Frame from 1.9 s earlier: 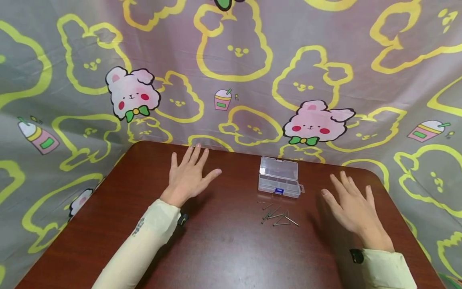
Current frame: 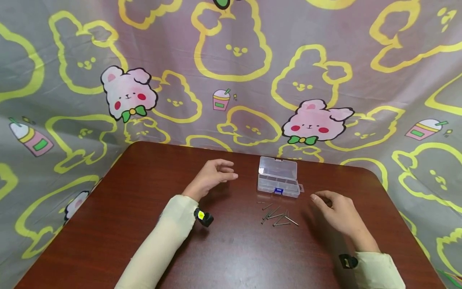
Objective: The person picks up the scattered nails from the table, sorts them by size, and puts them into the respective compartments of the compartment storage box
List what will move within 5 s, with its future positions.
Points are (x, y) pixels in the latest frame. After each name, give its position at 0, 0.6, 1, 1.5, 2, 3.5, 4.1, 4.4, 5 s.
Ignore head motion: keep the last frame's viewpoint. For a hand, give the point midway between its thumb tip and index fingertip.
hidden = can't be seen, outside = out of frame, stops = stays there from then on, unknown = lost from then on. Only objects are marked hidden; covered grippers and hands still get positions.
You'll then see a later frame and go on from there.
left hand: (235, 171) (247, 174) (252, 174) (261, 174) (266, 177) (265, 185) stops
right hand: (313, 195) (309, 200) (306, 202) (303, 206) (304, 206) (295, 219) (296, 224) (296, 225) (301, 218)

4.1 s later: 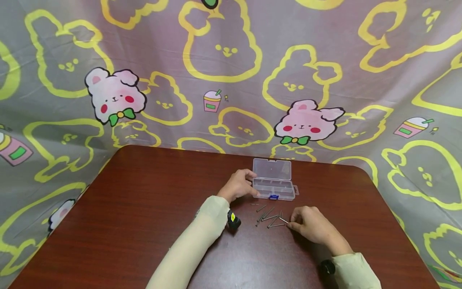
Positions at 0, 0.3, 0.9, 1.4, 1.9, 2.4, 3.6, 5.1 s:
long steel nail: (286, 221) (286, 221) (291, 214) (292, 203) (292, 198) (291, 192) (288, 191) hidden
right hand: (290, 226) (291, 226) (295, 218) (298, 207) (297, 200) (296, 195) (293, 191) (291, 199)

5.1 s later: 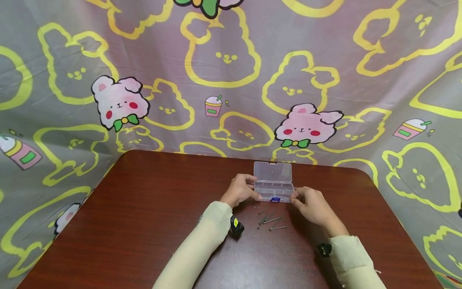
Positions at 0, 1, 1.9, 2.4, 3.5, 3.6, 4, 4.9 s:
long steel nail: (278, 228) (278, 228) (278, 228) (278, 229) (281, 228) (283, 223) (285, 215) (289, 200)
right hand: (292, 201) (286, 217) (285, 227) (284, 230) (290, 227) (291, 224) (292, 218) (294, 203)

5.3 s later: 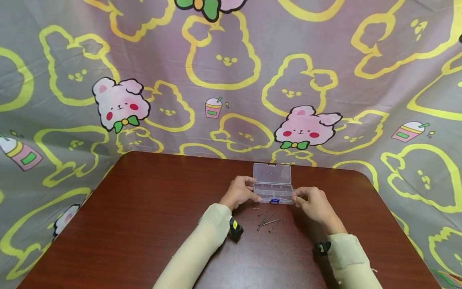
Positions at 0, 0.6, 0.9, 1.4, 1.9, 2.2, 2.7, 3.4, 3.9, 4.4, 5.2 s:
right hand: (293, 199) (291, 195) (290, 196) (289, 197) (288, 197) (286, 202) (277, 211) (264, 226) (259, 232) (267, 230) (273, 223)

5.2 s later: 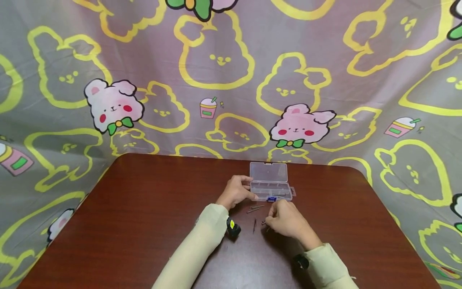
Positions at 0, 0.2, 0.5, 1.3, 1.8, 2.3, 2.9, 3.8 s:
long steel nail: (254, 226) (233, 242) (233, 242) (229, 264) (239, 251) (249, 236) (264, 220) (277, 203)
right hand: (270, 222) (268, 221) (242, 244) (232, 265) (240, 254) (253, 237) (265, 222) (279, 204)

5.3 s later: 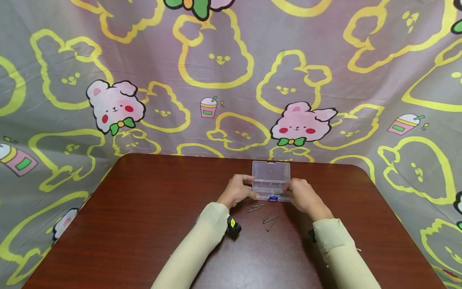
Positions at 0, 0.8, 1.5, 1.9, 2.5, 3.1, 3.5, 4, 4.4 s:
right hand: (286, 193) (284, 193) (266, 208) (262, 213) (262, 214) (263, 214) (263, 211) stops

